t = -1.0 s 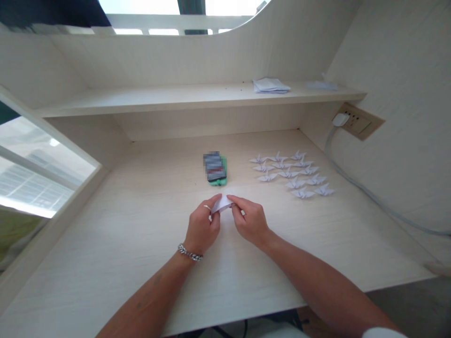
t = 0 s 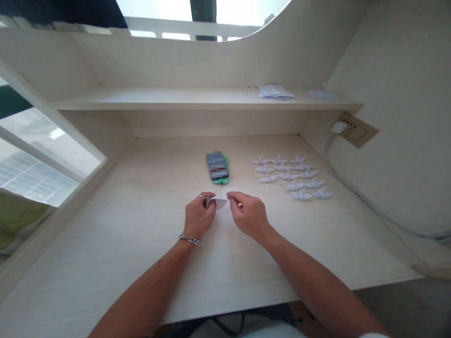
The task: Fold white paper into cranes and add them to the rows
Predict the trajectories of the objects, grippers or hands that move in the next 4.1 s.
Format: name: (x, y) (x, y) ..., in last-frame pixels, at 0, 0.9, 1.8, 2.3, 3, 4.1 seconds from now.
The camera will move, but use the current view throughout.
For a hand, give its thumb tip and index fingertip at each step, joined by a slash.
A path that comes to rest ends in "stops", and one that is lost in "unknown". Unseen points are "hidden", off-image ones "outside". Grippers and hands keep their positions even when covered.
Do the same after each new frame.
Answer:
left hand: (213, 201)/(215, 197) (223, 202)/(223, 198) (221, 200)/(222, 199) (222, 201)/(223, 195) (224, 205)/(225, 195) (219, 205)/(219, 195)
right hand: (232, 201)/(225, 194) (227, 197)/(221, 190) (223, 204)/(218, 197) (221, 206)/(220, 198) (227, 202)/(225, 199) (220, 208)/(223, 199)

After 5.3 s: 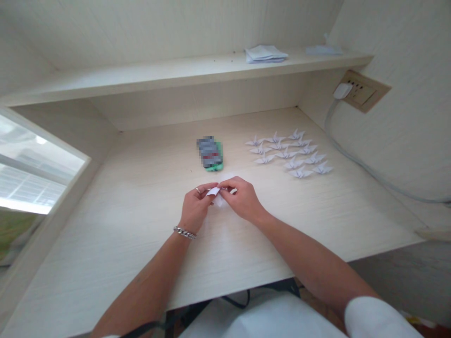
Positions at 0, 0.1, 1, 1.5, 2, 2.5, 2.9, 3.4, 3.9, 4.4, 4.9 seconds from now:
partly folded white paper: (216, 195) (217, 195) (219, 204) (220, 204) (221, 206) (222, 206) (221, 207) (222, 208) (221, 207) (221, 208) (220, 203)
left hand: (218, 194)/(218, 185) (217, 195)/(218, 186) (220, 199)/(217, 209) (222, 195)/(217, 209) (222, 197)/(216, 210) (224, 199)/(217, 211) (227, 202)/(217, 213) (227, 202)/(219, 213) (226, 201)/(218, 212) (227, 203)/(217, 213) (223, 198)/(218, 209)

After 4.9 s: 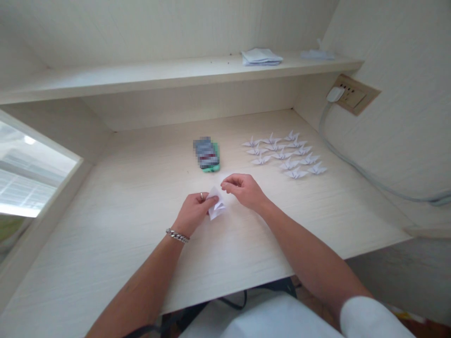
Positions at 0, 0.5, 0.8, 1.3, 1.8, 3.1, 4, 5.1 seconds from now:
partly folded white paper: (216, 204) (211, 196) (211, 197) (212, 195) (213, 194) (219, 195) (219, 196) (221, 208)
left hand: (220, 199)/(215, 210) (214, 196)/(213, 189) (213, 198)/(214, 192) (214, 197)/(212, 190) (213, 193)/(212, 190) (216, 193)/(218, 191) (216, 192)/(214, 193) (224, 201)/(221, 204)
right hand: (222, 186)/(221, 188) (215, 193)/(216, 188) (218, 191)/(215, 188) (219, 190)/(216, 188) (217, 190)/(214, 188) (217, 191)/(220, 192) (217, 188)/(213, 192) (221, 194)/(217, 186)

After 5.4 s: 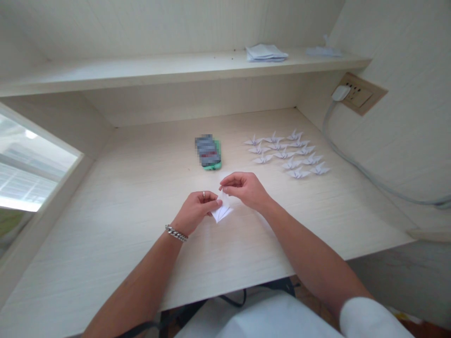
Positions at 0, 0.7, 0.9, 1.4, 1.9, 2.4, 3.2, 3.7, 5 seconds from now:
partly folded white paper: (222, 207) (223, 208) (223, 208) (223, 208) (223, 208) (224, 206) (217, 192) stops
left hand: (224, 203)/(220, 206) (225, 201)/(222, 207) (226, 202)/(222, 207) (224, 202)/(221, 206) (226, 202)/(222, 206) (224, 199)/(221, 204) (220, 195)/(215, 184) (224, 204)/(217, 184) (213, 192)/(213, 189)
right hand: (222, 191)/(220, 185) (220, 194)/(220, 185) (220, 192)/(221, 186) (222, 187)/(221, 180) (224, 181)/(222, 178) (220, 185)/(217, 182) (215, 190)/(219, 187) (216, 187)/(219, 185) (213, 192)/(217, 189)

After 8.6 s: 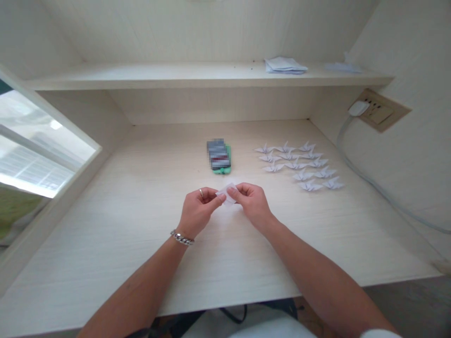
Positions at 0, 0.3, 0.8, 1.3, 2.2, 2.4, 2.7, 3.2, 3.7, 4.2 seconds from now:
partly folded white paper: (228, 193) (227, 195) (227, 197) (231, 198) (227, 202) (229, 195) (228, 197) (230, 203) stops
left hand: (228, 197)/(223, 199) (223, 194)/(221, 201) (224, 196)/(221, 200) (229, 195)/(226, 200) (221, 197)/(220, 208) (224, 196)/(221, 193) (228, 199)/(225, 195) stops
right hand: (228, 190)/(228, 195) (226, 191)/(228, 196) (226, 193)/(226, 199) (232, 192)/(232, 199) (228, 200)/(234, 207) (232, 196)/(230, 193) (232, 203)/(226, 197) (234, 205)/(228, 197) stops

